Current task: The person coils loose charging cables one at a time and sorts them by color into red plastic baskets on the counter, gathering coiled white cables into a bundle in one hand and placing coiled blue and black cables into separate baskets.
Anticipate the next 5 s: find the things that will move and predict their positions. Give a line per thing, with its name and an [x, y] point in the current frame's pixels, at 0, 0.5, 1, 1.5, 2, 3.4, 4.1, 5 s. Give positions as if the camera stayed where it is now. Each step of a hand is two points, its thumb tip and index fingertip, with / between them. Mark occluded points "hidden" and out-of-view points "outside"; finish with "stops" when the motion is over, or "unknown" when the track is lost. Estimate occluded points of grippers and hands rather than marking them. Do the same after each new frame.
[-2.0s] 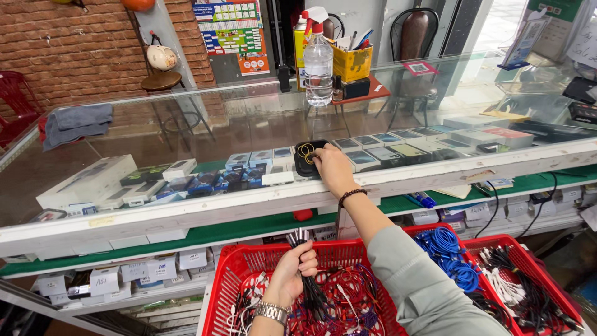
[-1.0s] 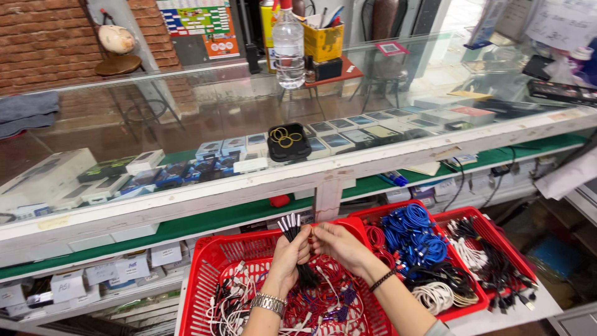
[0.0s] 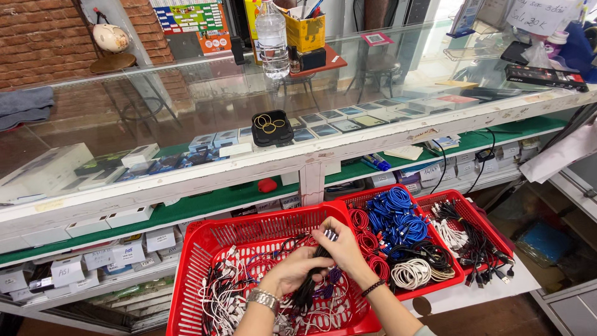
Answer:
bundle of short black cables: [314, 268] [318, 260] [309, 254] [320, 251] [298, 252] [305, 246] [323, 249] [459, 245]
yellow rubber band: hidden hidden hidden hidden [319, 244] [328, 229] [323, 251] hidden
left hand: [329, 260]/[329, 261] [329, 263]/[328, 266] [313, 260]/[308, 264] [325, 252]/[321, 257] [302, 233]/[310, 235] [300, 234]/[307, 232] [327, 258]/[318, 240] [462, 216]/[456, 211]
right hand: [312, 235]/[320, 237] [316, 230]/[324, 232] [345, 236]/[335, 213] [331, 254]/[331, 255] [336, 244]/[344, 258] [356, 221]/[348, 225] [334, 243]/[333, 226] [484, 272]/[487, 252]

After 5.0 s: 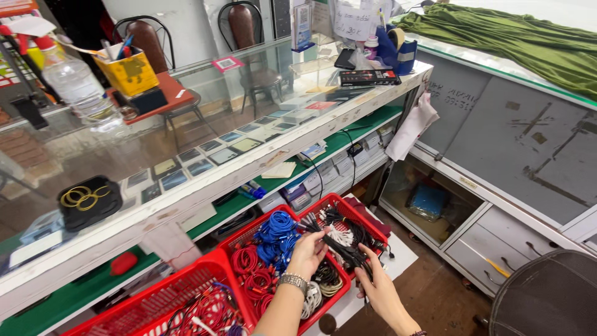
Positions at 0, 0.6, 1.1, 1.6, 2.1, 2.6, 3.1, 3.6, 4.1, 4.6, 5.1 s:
bundle of short black cables: [340, 247] [356, 227] [342, 223] stops
bunch of short white cables: hidden hidden hidden hidden hidden [189, 318] outside outside outside outside outside
left hand: [326, 224]/[322, 220] [352, 230]/[357, 229] [299, 237]/[309, 233] [163, 299]/[182, 288] outside outside outside outside outside outside outside
right hand: [356, 271]/[356, 249] [359, 242]/[370, 232] [304, 246]/[304, 235] [187, 301]/[184, 290] outside [186, 325]/[193, 312] outside outside outside outside outside

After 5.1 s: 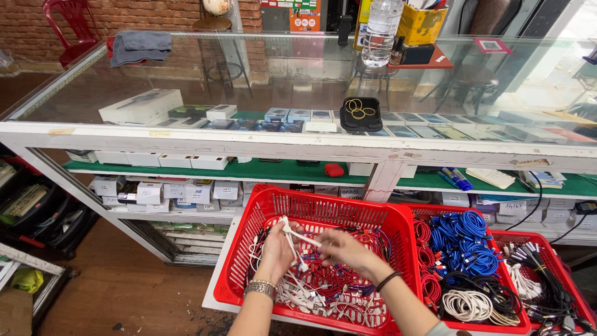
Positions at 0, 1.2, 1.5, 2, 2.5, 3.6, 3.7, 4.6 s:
bunch of short white cables: [291, 240] [267, 240] [265, 242] [289, 240] [256, 243] [288, 241] [282, 242] [289, 243]
left hand: [280, 218]/[297, 222] [266, 223]/[278, 224] [267, 224]/[277, 225] [278, 217]/[296, 222] [258, 220]/[264, 220] [285, 215]/[292, 219] [276, 217]/[285, 220] [274, 221]/[295, 225]
right hand: [318, 251]/[316, 249] [305, 278]/[311, 277] [312, 283]/[316, 284] [294, 258]/[301, 255] [290, 270]/[297, 265] [291, 252]/[291, 254] [297, 249]/[296, 253] [304, 250]/[304, 246]

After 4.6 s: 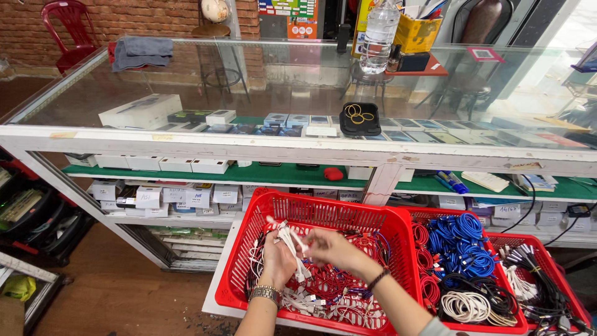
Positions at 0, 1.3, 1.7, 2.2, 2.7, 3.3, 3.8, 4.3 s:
bunch of short white cables: [292, 245] [281, 258] [275, 259] [288, 247] [272, 248] [278, 258] [286, 252] [282, 254]
left hand: [278, 224]/[298, 227] [277, 227]/[285, 229] [270, 231]/[277, 231] [277, 222]/[287, 223] [263, 224]/[270, 226] [269, 229]/[285, 233] [285, 228]/[294, 232] [291, 239]/[292, 247]
right hand: [307, 252]/[306, 248] [303, 292]/[295, 283] [309, 231]/[309, 223] [314, 252]/[311, 247] [300, 275]/[308, 279] [301, 245]/[302, 249] [295, 261]/[294, 267] [285, 238]/[285, 231]

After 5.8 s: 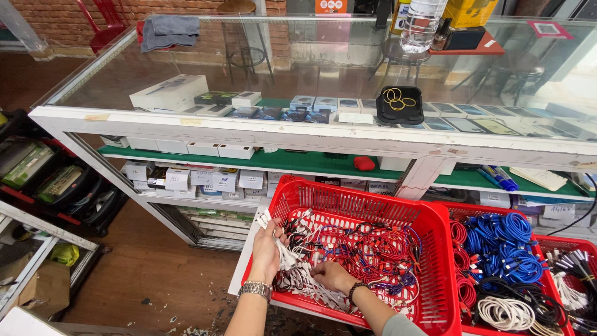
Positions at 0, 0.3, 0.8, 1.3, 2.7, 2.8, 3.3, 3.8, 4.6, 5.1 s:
bunch of short white cables: [277, 241] [281, 243] [282, 231] [281, 242] [284, 245] [283, 246] [291, 247] [302, 245] [279, 233] [284, 241]
left hand: [271, 216]/[281, 217] [278, 215]/[286, 218] [279, 205]/[290, 210] [277, 216]/[285, 222] [288, 219]/[293, 224] [284, 220]/[290, 223] [292, 221]/[299, 223] [300, 216]/[311, 223] [271, 205]/[278, 209] [281, 215]/[287, 217]
right hand: [309, 277]/[305, 272] [322, 244]/[321, 242] [309, 237]/[314, 235] [333, 263]/[335, 264] [312, 266]/[329, 279] [316, 274]/[329, 267] [305, 283]/[311, 275] [314, 229]/[311, 227] [306, 272]/[307, 267] [321, 236]/[320, 238]

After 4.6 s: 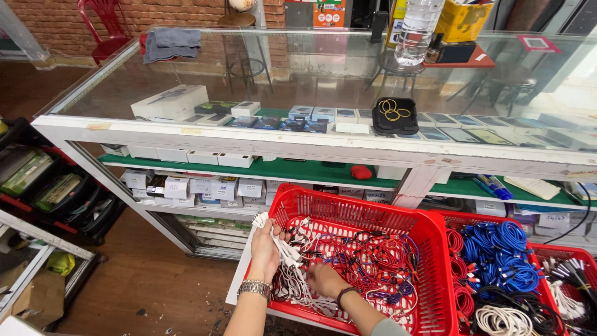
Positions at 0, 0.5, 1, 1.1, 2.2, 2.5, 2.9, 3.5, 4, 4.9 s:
bunch of short white cables: [277, 241] [281, 249] [272, 254] [272, 255] [281, 244] [283, 247] [301, 249] [323, 247] [338, 248] [303, 250]
left hand: [269, 213]/[276, 216] [279, 222]/[285, 225] [269, 227]/[275, 230] [269, 228]/[276, 231] [274, 220]/[283, 223] [277, 221]/[285, 226] [303, 223]/[308, 229] [322, 226]/[330, 231] [336, 225]/[342, 230] [312, 227]/[317, 232]
right hand: [303, 280]/[304, 275] [318, 244]/[318, 246] [305, 295]/[312, 299] [304, 299]/[310, 298] [321, 306]/[311, 285] [332, 257]/[334, 252] [356, 248]/[357, 244] [348, 226]/[346, 220] [340, 256]/[344, 252] [335, 262]/[339, 260]

